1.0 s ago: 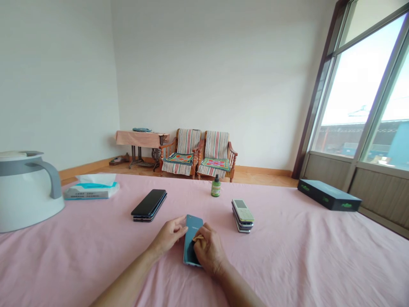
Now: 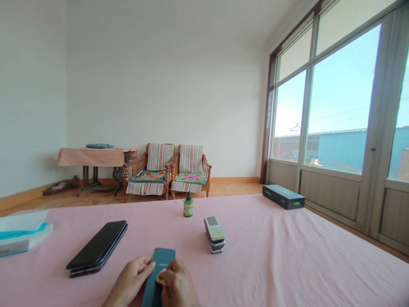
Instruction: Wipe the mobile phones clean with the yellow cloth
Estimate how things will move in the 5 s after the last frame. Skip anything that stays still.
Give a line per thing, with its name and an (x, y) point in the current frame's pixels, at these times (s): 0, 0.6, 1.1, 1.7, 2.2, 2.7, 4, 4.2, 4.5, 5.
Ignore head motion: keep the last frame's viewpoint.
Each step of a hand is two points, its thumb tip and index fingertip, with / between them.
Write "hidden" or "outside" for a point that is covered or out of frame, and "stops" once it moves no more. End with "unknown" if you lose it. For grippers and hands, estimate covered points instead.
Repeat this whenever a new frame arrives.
teal blue smartphone: (158, 280) (160, 290) (161, 289) (161, 290) (161, 290) (162, 292) (164, 290) stops
yellow cloth: (161, 277) (166, 261) (162, 258) (163, 257) (164, 259) (161, 257) (160, 256) (160, 263) (165, 270) (168, 257)
left hand: (161, 263)/(159, 269) (159, 266)/(159, 269) (157, 267)/(158, 268) (156, 270)/(160, 267) (157, 269)/(159, 270) (157, 271)/(158, 272) (159, 274)/(161, 270) stops
right hand: (167, 285)/(155, 289) (173, 265)/(160, 273) (163, 258)/(154, 268) (166, 257)/(157, 262) (165, 257)/(157, 264) (161, 256)/(153, 267) (164, 256)/(154, 265) (164, 263)/(152, 271) (171, 273)/(157, 282) (172, 259)/(161, 265)

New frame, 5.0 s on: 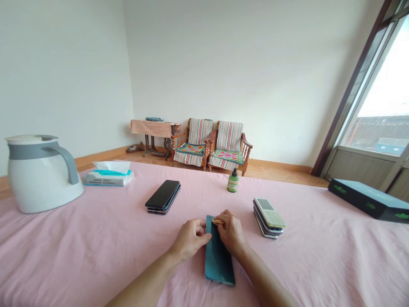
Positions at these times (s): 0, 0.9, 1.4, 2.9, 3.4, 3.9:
teal blue smartphone: (217, 249) (217, 252) (218, 252) (215, 250) (215, 226) (215, 226)
yellow cloth: (218, 222) (211, 220) (213, 220) (217, 236) (213, 241) (211, 238)
left hand: (212, 236)/(212, 232) (211, 236)/(211, 230) (212, 237)/(212, 232) (216, 235)/(214, 231) (214, 226)/(213, 229) (215, 226)/(212, 232)
right hand: (222, 225)/(211, 225) (217, 225)/(206, 225) (218, 225)/(209, 228) (223, 242)/(212, 243) (218, 253)/(211, 245) (215, 244)/(208, 241)

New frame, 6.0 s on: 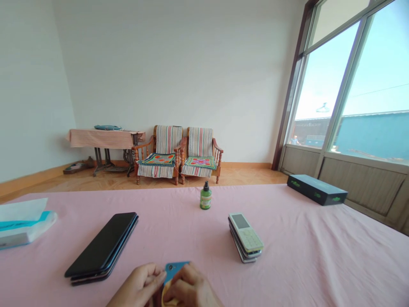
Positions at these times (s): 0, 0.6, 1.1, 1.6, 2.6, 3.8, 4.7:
teal blue smartphone: (173, 274) (171, 280) (171, 282) (177, 296) (174, 291) (173, 282) (173, 284)
yellow cloth: (168, 297) (168, 306) outside (174, 303) (169, 271) (171, 278) (171, 279)
left hand: (171, 269)/(167, 287) (173, 270)/(168, 284) (175, 274)/(165, 288) (176, 249)/(169, 261) (177, 247)/(167, 255) stops
right hand: outside outside outside (180, 306)/outside (178, 279)/(162, 284) (177, 288)/(163, 284) (175, 285)/(164, 282)

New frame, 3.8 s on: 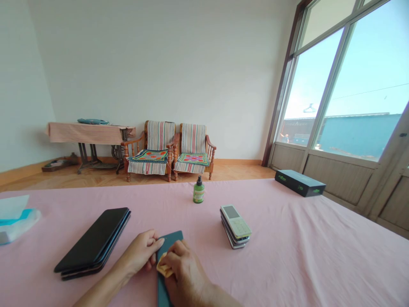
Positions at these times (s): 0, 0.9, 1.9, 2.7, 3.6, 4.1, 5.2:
yellow cloth: (164, 267) (164, 268) (169, 260) (170, 265) (169, 273) (169, 272) (171, 269)
right hand: (170, 276)/(157, 273) (169, 273)/(157, 271) (174, 266)/(162, 271) (176, 272)/(165, 274) (175, 278)/(164, 277) (175, 278)/(165, 276) (176, 273)/(165, 276)

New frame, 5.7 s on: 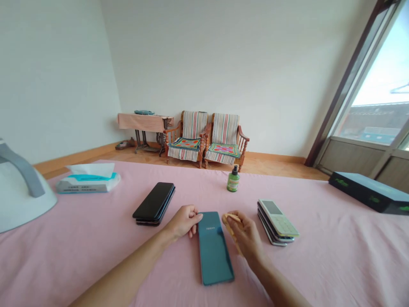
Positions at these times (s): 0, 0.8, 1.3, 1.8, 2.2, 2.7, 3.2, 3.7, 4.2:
teal blue smartphone: (213, 246) (214, 247) (209, 240) (208, 236) (209, 239) (211, 246) (212, 248) stops
yellow cloth: (231, 219) (220, 225) (216, 225) (217, 225) (218, 224) (219, 228) (219, 222) (213, 232) (211, 223)
right hand: (226, 215)/(224, 220) (219, 222)/(215, 226) (220, 227)/(212, 228) (223, 231)/(213, 229) (222, 230)/(213, 228) (224, 233)/(217, 237) (222, 224)/(216, 230) (220, 237)/(210, 243) (216, 229)/(207, 235)

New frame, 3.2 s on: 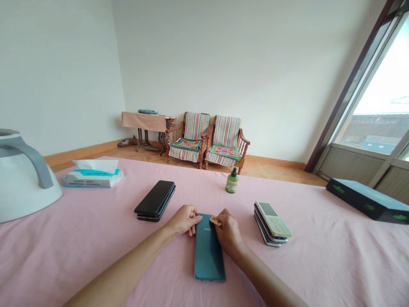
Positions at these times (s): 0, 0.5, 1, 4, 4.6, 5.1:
yellow cloth: (216, 221) (210, 230) (208, 222) (207, 272) (236, 268) (238, 267)
left hand: (205, 217)/(200, 220) (203, 217)/(202, 220) (207, 217)/(199, 220) (213, 221)/(202, 219) (207, 216)/(202, 214) (209, 215)/(207, 211)
right hand: (219, 223)/(213, 229) (216, 235)/(207, 240) (213, 227)/(205, 233) (206, 289)/(205, 283) (235, 269)/(227, 265) (227, 261)/(225, 254)

